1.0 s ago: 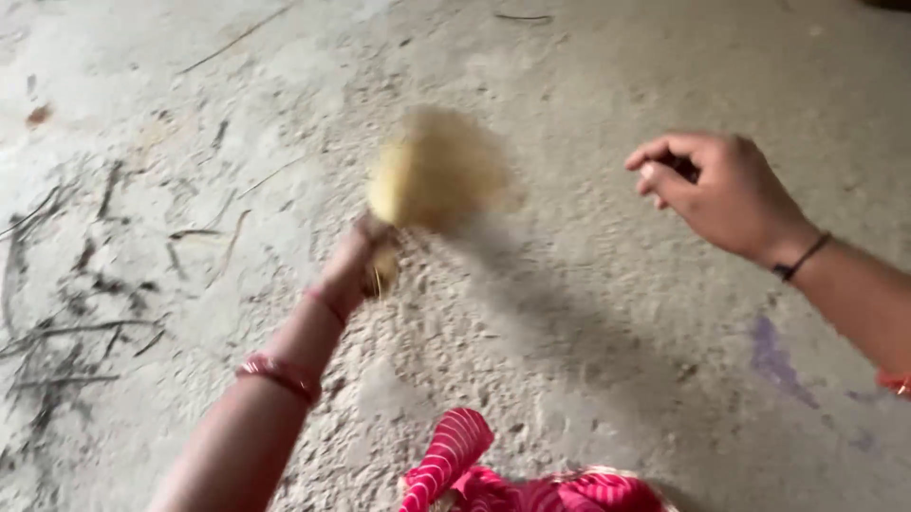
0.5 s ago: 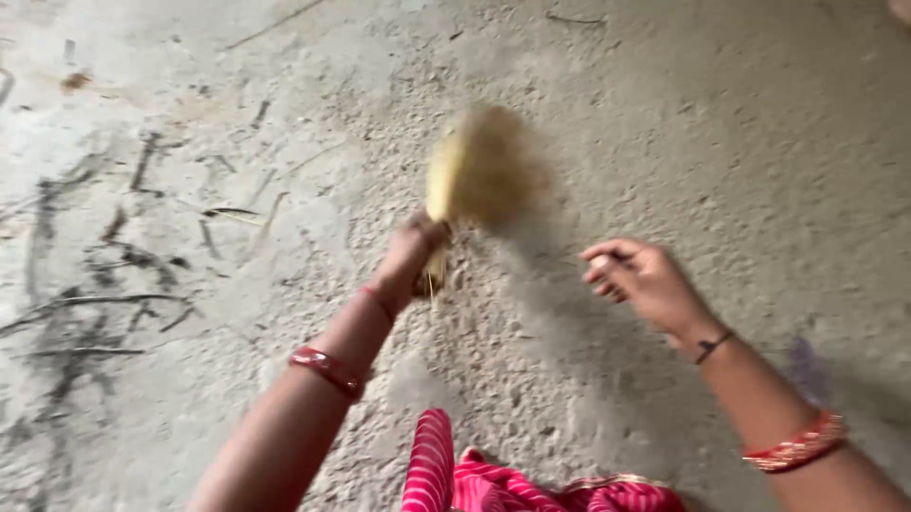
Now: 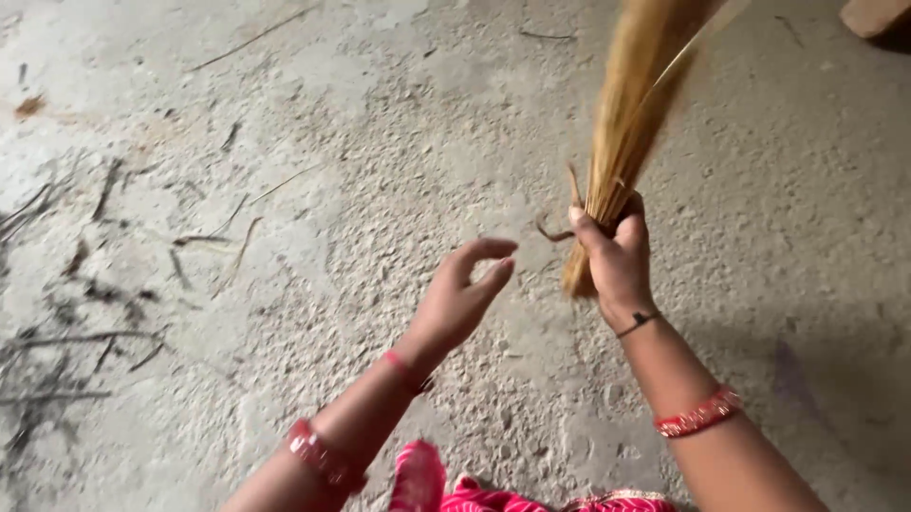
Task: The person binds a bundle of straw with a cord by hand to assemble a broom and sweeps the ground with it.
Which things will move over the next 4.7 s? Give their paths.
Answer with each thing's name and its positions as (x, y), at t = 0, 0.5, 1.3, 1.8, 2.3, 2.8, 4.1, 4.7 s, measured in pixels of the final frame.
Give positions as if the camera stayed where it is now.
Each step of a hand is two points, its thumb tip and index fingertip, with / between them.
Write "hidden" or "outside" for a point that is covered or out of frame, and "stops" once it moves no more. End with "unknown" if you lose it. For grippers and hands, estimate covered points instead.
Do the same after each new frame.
straw hand broom: (626, 131) (625, 145) (545, 356) (513, 423) (392, 385) (365, 337) (272, 316) (313, 434)
left hand: (515, 264)/(514, 245) (522, 292)/(527, 282) (484, 371)/(495, 347) (435, 400)/(452, 405) (326, 413)/(348, 362) (295, 386)/(309, 358) (252, 382)/(270, 373) (229, 478)/(253, 436)
right hand: (571, 223)/(582, 206) (570, 235)/(574, 233) (610, 327)/(584, 317) (591, 299)/(576, 288) (480, 285)/(478, 283) (420, 237)/(411, 237) (385, 223)/(376, 223) (359, 253)/(350, 254)

